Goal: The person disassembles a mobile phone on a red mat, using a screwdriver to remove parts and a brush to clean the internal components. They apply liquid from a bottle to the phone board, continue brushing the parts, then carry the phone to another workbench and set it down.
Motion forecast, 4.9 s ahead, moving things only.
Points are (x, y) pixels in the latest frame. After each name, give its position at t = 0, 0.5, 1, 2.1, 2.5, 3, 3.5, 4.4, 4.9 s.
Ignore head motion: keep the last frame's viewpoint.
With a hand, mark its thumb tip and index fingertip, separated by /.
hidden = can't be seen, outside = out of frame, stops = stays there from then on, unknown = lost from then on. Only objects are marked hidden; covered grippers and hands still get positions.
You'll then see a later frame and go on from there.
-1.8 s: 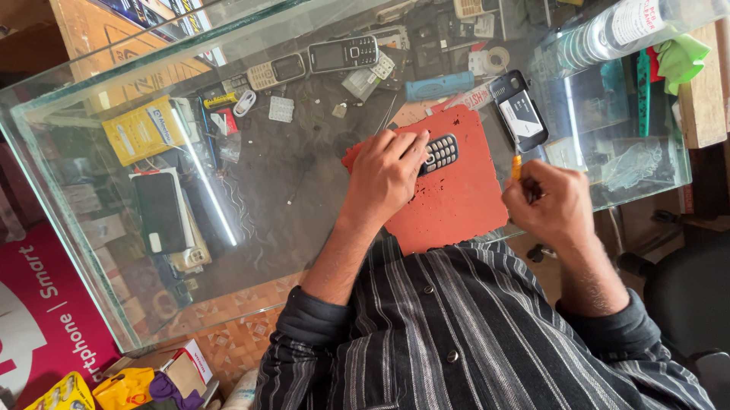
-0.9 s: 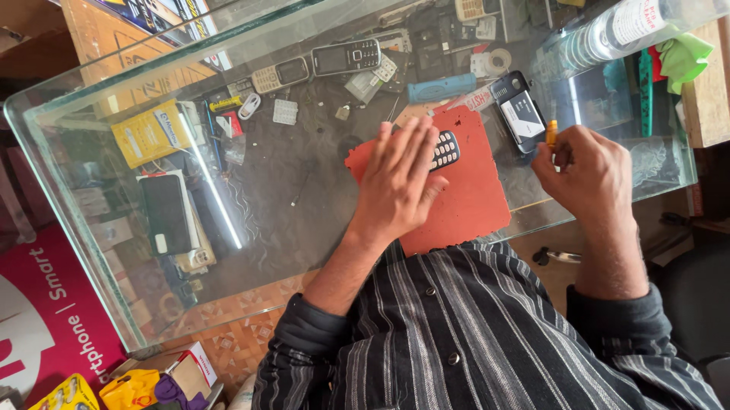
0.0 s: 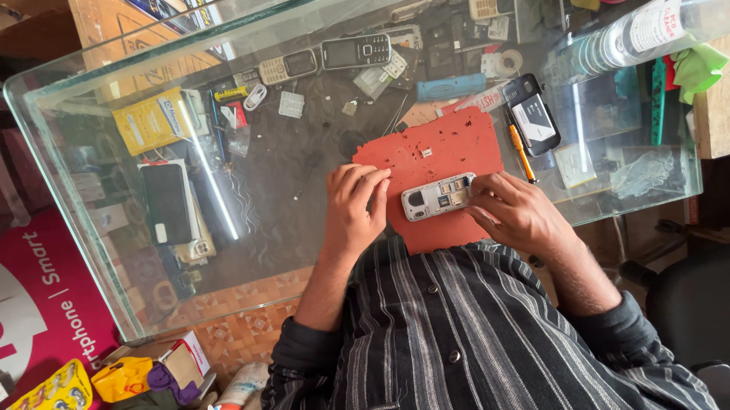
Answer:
keypad phone with white inner frame: (439, 196) (437, 199) (437, 199) (437, 199) (437, 199) (437, 199) (437, 199) (444, 197) (432, 182)
left hand: (387, 181)/(386, 172) (394, 178)/(380, 166) (402, 163)/(393, 161) (403, 159)/(401, 151) (397, 152)/(409, 129) (388, 173)/(414, 136) (382, 178)/(405, 138) (422, 227)/(407, 183) (413, 194)/(406, 159)
right hand: (471, 213)/(473, 205) (468, 168)/(472, 159) (438, 162)/(446, 158) (422, 160)/(422, 155) (444, 158)/(437, 146) (439, 172)/(422, 155) (435, 178)/(435, 172) (460, 153)/(459, 147) (448, 201)/(442, 179)

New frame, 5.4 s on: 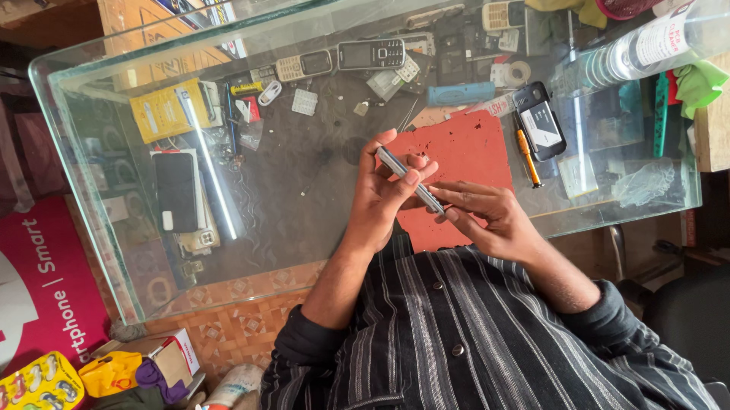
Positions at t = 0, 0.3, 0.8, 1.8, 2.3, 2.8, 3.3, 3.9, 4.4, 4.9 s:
keypad phone with white inner frame: (409, 180) (411, 181) (413, 185) (414, 185) (411, 182) (418, 183) (424, 184) (402, 180) (405, 184) (411, 185)
left hand: (412, 179)/(392, 138) (430, 190)/(398, 136) (437, 193)/(406, 144) (440, 200)/(414, 156) (431, 194)/(404, 143) (442, 197)/(422, 150) (447, 195)/(432, 149) (422, 197)/(389, 132) (423, 201)/(390, 140) (432, 204)/(394, 157)
right hand: (450, 212)/(432, 190) (451, 215)/(436, 195) (454, 222)/(440, 200) (444, 216)/(434, 204) (447, 220)/(433, 202) (446, 210)/(436, 197) (448, 204)/(444, 198) (451, 212)/(431, 194) (447, 220)/(430, 190) (458, 218)/(439, 189)

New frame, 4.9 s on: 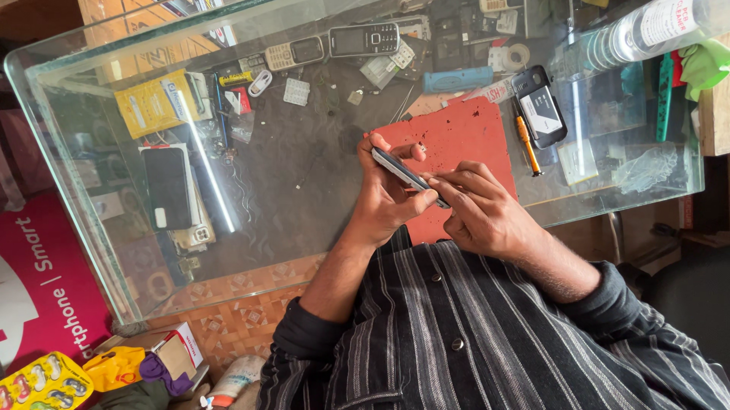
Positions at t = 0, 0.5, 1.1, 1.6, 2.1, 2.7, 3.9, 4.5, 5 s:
keypad phone with white inner frame: (408, 177) (414, 180) (428, 194) (433, 195) (425, 192) (408, 180) (410, 187) stops
black phone front cover with keypad: hidden hidden hidden (441, 196) (467, 187) (581, 117) (592, 137) stops
left hand: (430, 195)/(390, 147) (433, 208)/(399, 142) (454, 228)/(417, 138) (447, 226)/(422, 139) (428, 211)/(419, 129) (426, 178)/(408, 133) (439, 193)/(418, 152) (441, 195)/(419, 158) (446, 194)/(416, 151)
right hand: (457, 208)/(437, 180) (461, 209)/(435, 159) (452, 209)/(420, 153) (449, 193)/(437, 163) (473, 149)/(459, 135) (608, 107)/(602, 93) unknown

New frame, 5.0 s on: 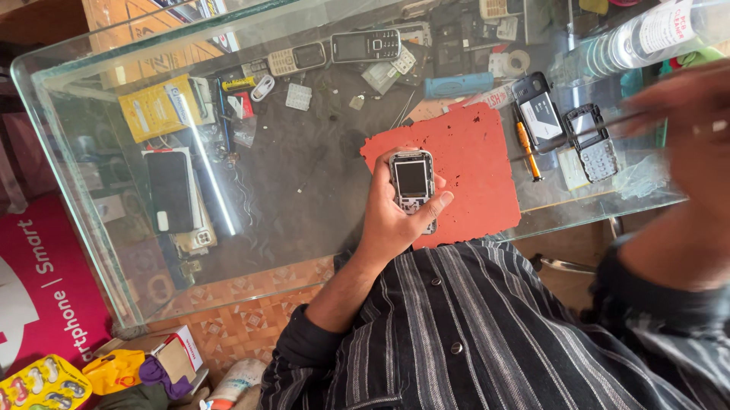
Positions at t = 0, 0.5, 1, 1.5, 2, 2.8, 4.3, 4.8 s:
keypad phone with white inner frame: (414, 190) (421, 194) (415, 195) (413, 199) (415, 201) (422, 208) (456, 239) (458, 244)
long thin metal tool: (639, 117) (544, 195) (523, 223) (531, 211) (516, 224) (539, 180) (514, 166) (512, 189)
left hand: (447, 198)/(417, 156) (404, 181)/(422, 141) (397, 199)/(416, 149) (430, 192)/(420, 156) (434, 192)/(421, 158) (396, 181)/(439, 165) (451, 251)/(465, 224) (452, 256)/(467, 221)
right hand: (637, 91)/(657, 91) (494, 158)/(493, 154) (468, 202)/(479, 198) (468, 190)/(488, 186) (457, 192)/(474, 197) (484, 196)/(493, 191) (480, 201)/(481, 194) (482, 210)/(489, 205)

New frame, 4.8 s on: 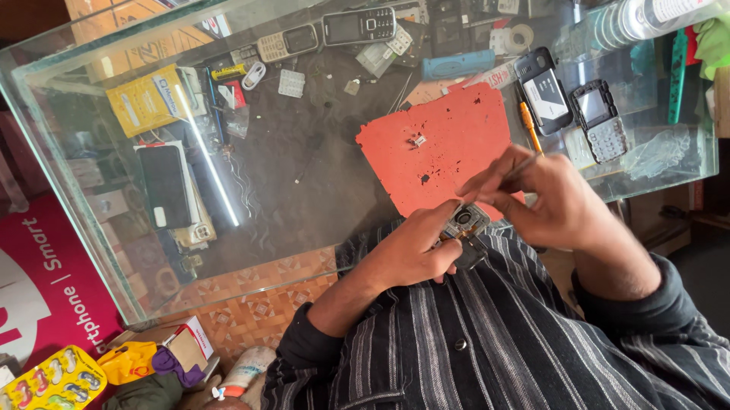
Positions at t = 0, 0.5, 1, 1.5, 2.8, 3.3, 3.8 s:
keypad phone with white inner frame: (461, 231) (458, 232) (446, 230) (433, 208) (436, 205) (434, 205) (442, 212)
long thin metal tool: (516, 173) (526, 188) (552, 169) (561, 169) (572, 168) (568, 187) (586, 165)
left hand: (455, 244)/(469, 207) (452, 245)/(462, 227) (450, 235)/(472, 214) (415, 190)/(452, 179) (445, 193)/(456, 172) (443, 193)/(455, 167) (447, 196)/(465, 169)
right hand: (484, 196)/(492, 191) (492, 207)/(496, 202) (500, 199)/(504, 198) (511, 176)/(522, 172) (491, 180)/(502, 175) (480, 178)/(495, 175) (503, 174)/(517, 164)

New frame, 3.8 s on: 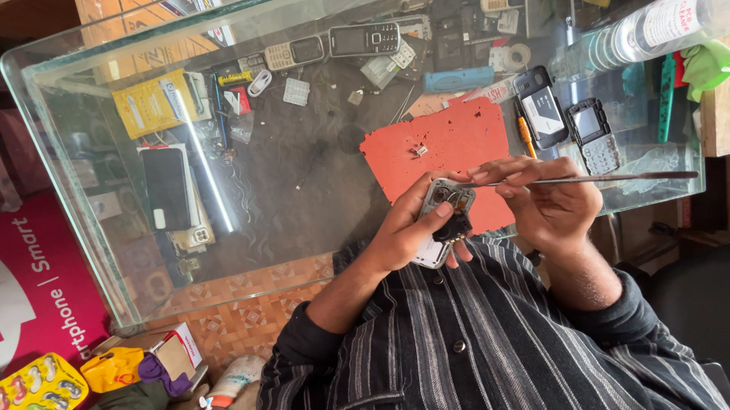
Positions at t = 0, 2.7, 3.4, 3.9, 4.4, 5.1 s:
keypad phone with white inner frame: (441, 221) (355, 181) (413, 175) (430, 175) (440, 190) (455, 196)
long thin metal tool: (582, 179) hidden hidden hidden (580, 253) (602, 189)
left hand: (447, 205)/(465, 180) (341, 162)/(354, 145) (407, 152)/(425, 155) (423, 155)/(442, 152) (434, 166)/(455, 165) (469, 192)/(466, 160)

